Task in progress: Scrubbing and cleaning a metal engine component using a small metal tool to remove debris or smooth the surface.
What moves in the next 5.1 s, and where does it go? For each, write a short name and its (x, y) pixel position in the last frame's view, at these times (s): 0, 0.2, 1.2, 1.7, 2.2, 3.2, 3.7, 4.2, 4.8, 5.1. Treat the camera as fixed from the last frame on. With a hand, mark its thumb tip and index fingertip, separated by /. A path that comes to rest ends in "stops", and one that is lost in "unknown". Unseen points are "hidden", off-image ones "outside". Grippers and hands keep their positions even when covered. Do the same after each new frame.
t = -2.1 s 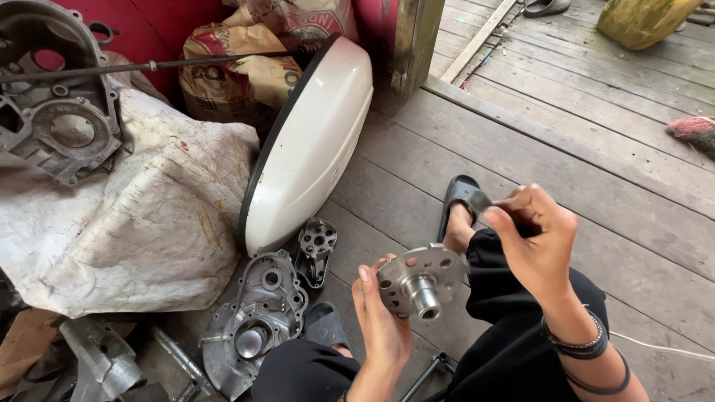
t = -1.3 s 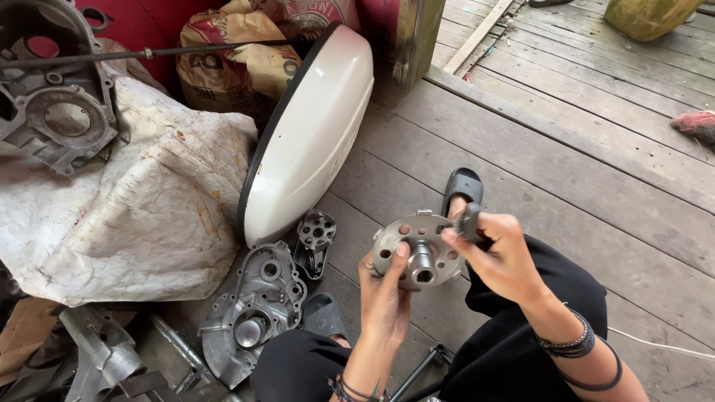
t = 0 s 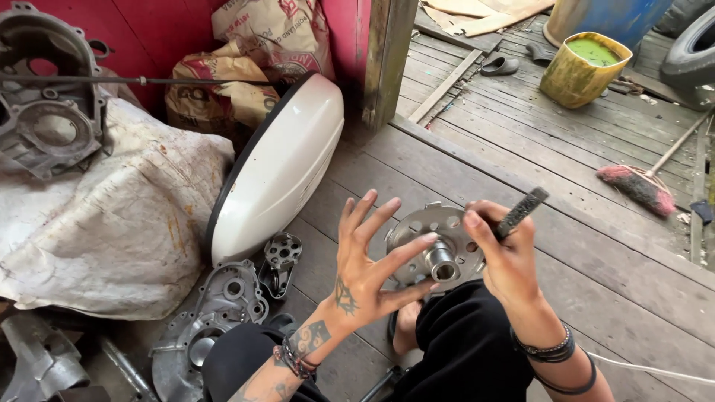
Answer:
round perforated metal plate with hub: (436, 249) (421, 254) (397, 257) (359, 250) stops
small dark wire brush: (505, 227) (486, 230) (452, 248) (448, 246) (445, 246) (449, 222) (450, 229) (449, 233) (465, 232) (451, 241)
left hand: (441, 276)/(433, 236) (435, 279)/(429, 241) (358, 240)/(391, 208) (333, 234)/(363, 193) (346, 247)/(372, 194) (355, 260)/(384, 198) (358, 263)/(390, 201) (350, 266)/(386, 199) (351, 266)/(381, 196) (349, 267)/(378, 194)
right hand: (465, 210)/(463, 230) (450, 222)/(447, 230) (431, 245)/(423, 224) (429, 256)/(433, 239) (406, 263)/(411, 250) (408, 274)/(409, 249) (410, 276)/(413, 254) (415, 288)/(424, 261) (423, 280)/(431, 256) (410, 287)/(418, 262)

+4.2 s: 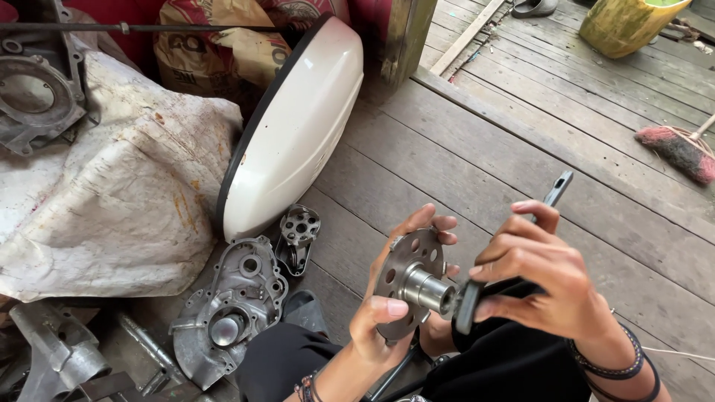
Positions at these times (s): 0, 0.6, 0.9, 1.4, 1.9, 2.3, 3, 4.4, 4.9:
round perforated metal plate with hub: (409, 284) (406, 281) (404, 281) (407, 282) (409, 280) (409, 282) (406, 275) (432, 256) (430, 268)
small dark wire brush: (512, 252) (532, 251) (511, 261) (512, 264) (513, 257) (512, 258) (494, 286) (480, 279) (479, 294)
left hand: (396, 309)/(434, 209) (397, 310)/(427, 205) (396, 313)/(423, 203) (404, 312)/(430, 206) (411, 314)/(433, 207) (413, 316)/(434, 211) (389, 286)/(413, 194) unknown
right hand: (466, 319)/(478, 286) (474, 307)/(485, 278) (457, 314)/(468, 284) (460, 321)/(472, 291) (458, 317)/(470, 291) (456, 318)/(468, 293) (462, 290)/(486, 285) (438, 277)/(441, 250) (445, 297)/(446, 266)

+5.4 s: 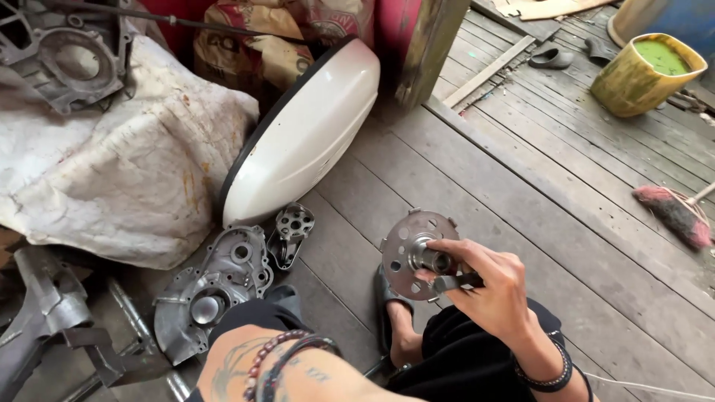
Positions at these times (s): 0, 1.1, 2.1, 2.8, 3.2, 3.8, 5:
round perforated metal plate with hub: (420, 254) (336, 235) (350, 251) (352, 254) (354, 255) (337, 255) (361, 260)
small dark wire brush: (464, 281) (407, 267) (426, 283) (414, 289) (392, 304) (400, 287) (419, 310)
right hand: (423, 277)/(432, 247) (394, 275)/(394, 253) (389, 290)/(395, 280) (380, 296)/(387, 287) (372, 307)/(381, 299) (373, 299)/(384, 293) (408, 273)/(412, 273)

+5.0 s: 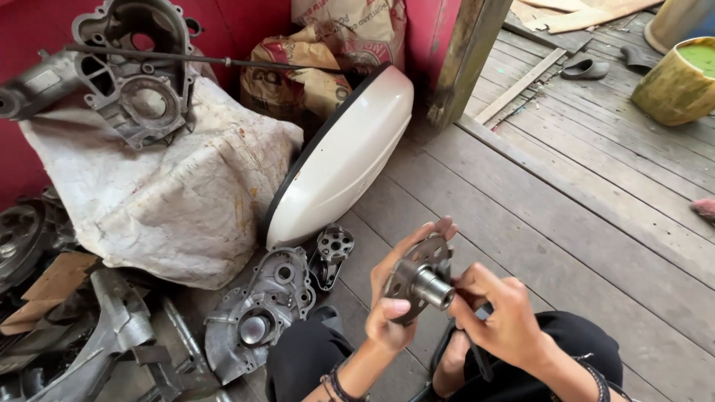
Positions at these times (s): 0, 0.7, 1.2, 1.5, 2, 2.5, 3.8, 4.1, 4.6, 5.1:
round perforated metal plate with hub: (419, 279) (424, 281) (422, 277) (439, 282) (439, 286) (440, 288) (448, 290) (448, 288) (448, 287) (454, 279)
small dark wire brush: (471, 329) (478, 290) (521, 265) (501, 266) (507, 266) (510, 269) (509, 265) (521, 259) (504, 272) (501, 273)
left hand: (407, 312)/(438, 224) (411, 317)/(443, 225) (397, 291)/(435, 218) (431, 318)/(460, 236) (438, 332)/(466, 242) (435, 330)/(465, 246) (432, 271)/(480, 256) (437, 271)/(479, 249) (438, 271)/(479, 247) (448, 271)/(473, 243)
right hand: (458, 292)/(463, 292) (461, 288)/(469, 284) (482, 273)/(490, 257) (471, 274)/(484, 261) (475, 274)/(488, 261) (476, 272)/(492, 263) (460, 300)/(473, 281) (463, 296)/(474, 282) (453, 307)/(466, 294) (455, 306)/(469, 295)

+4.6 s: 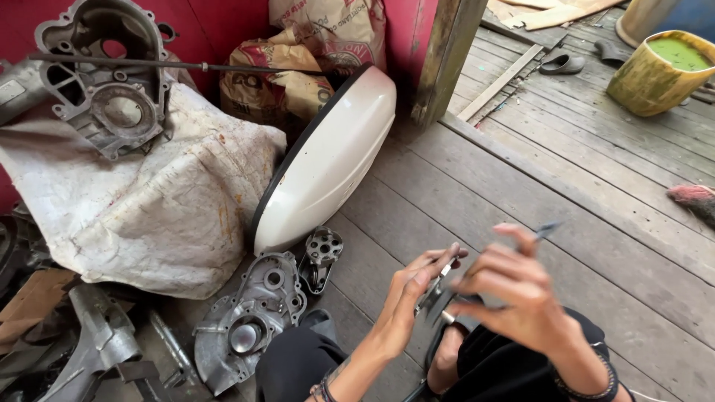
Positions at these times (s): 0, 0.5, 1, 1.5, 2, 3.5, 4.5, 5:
round perforated metal plate with hub: (436, 290) (441, 282) (449, 279) (452, 287) (410, 274) (403, 271) (393, 268) (396, 272)
small dark wire brush: (492, 271) (489, 272) (486, 269) (482, 284) (509, 259) (446, 316) (451, 299) (459, 304)
left hand: (424, 274)/(465, 247) (434, 274)/(459, 243) (439, 291)/(467, 250) (443, 300)/(471, 254) (365, 241)/(425, 217) (363, 253)/(407, 219) (371, 270)/(391, 218) (369, 269)/(398, 222)
right hand: (441, 310)/(454, 296) (444, 309)/(457, 297) (449, 307)/(469, 293) (446, 314)/(469, 303) (487, 257)/(491, 251) (420, 321)/(432, 316) (424, 310)/(436, 304) (427, 313)/(432, 306)

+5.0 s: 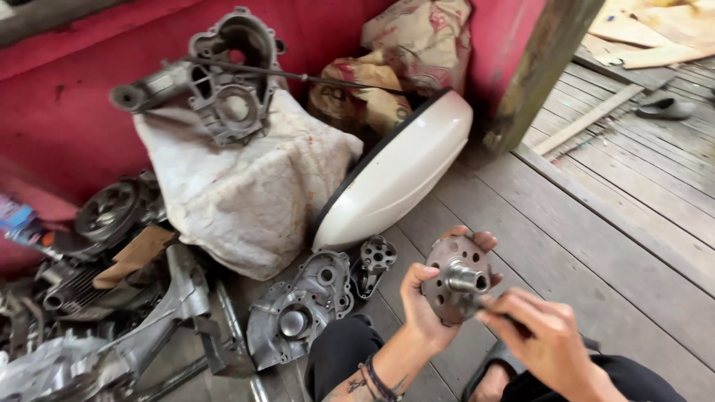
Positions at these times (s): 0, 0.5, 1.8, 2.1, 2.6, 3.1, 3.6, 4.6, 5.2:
small dark wire brush: (516, 322) (509, 332) (501, 329) (505, 330) (511, 328) (507, 316) (503, 323) (546, 312) (570, 285)
left hand: (431, 270)/(464, 231) (430, 272)/(466, 230) (434, 271)/(467, 231) (435, 271)/(469, 233) (434, 270)/(466, 229) (436, 265)/(466, 227) (434, 270)/(459, 224) (432, 265)/(463, 222) (417, 261)/(454, 212)
right hand: (481, 325)/(487, 319) (476, 329)/(482, 322) (471, 330)/(480, 326) (472, 330)/(483, 329) (476, 327)/(488, 323) (482, 310)/(497, 307) (474, 324)/(489, 322) (498, 315)/(513, 311) (535, 290)/(545, 278)

